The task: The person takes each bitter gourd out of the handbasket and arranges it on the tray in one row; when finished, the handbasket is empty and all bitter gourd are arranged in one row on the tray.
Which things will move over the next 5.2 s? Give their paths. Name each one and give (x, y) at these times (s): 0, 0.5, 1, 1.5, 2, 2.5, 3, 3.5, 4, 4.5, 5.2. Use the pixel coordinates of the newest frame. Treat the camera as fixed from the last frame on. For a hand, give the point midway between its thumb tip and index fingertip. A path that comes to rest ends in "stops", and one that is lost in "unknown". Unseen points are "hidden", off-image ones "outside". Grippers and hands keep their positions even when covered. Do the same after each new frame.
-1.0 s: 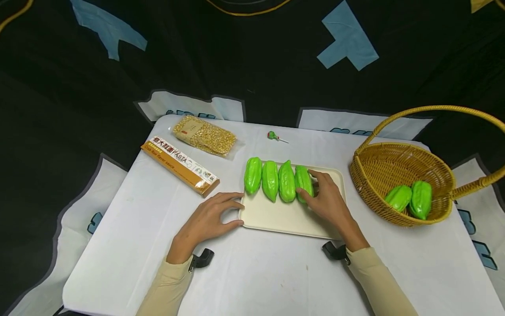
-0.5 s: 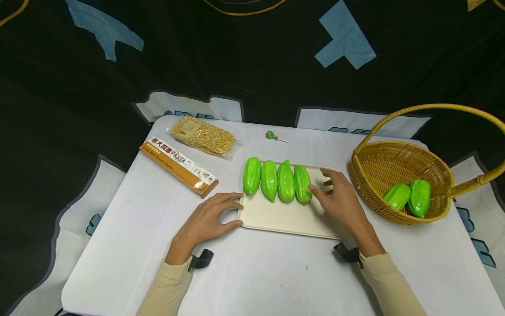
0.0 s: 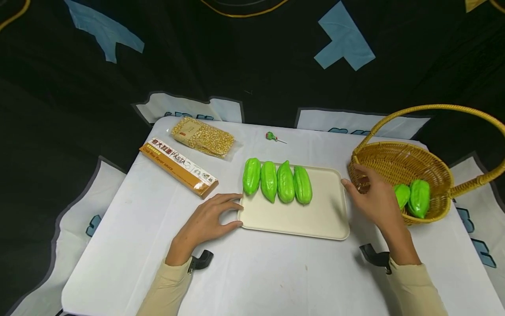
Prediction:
green bitter gourd: (401, 196) (401, 196) (401, 196) (397, 194) (396, 192) (394, 189) (393, 186) (391, 181) (372, 183) (344, 186) (323, 192)
right hand: (341, 173) (372, 173) (381, 182) (385, 186) (385, 186) (386, 185) (386, 179) (384, 175) (365, 178) (338, 184) (316, 187)

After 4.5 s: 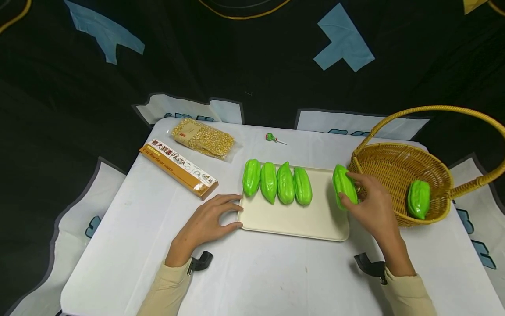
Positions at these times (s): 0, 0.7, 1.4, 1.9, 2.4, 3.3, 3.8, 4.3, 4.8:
green bitter gourd: (344, 187) (322, 193) stops
green bitter gourd: (419, 199) (419, 199) (419, 199) (419, 199) (419, 199) (421, 193) (418, 193) (414, 190) (413, 190)
right hand: (338, 185) (315, 188) (316, 187) (340, 182) (366, 181) (404, 180) (409, 183) (402, 184) (403, 181)

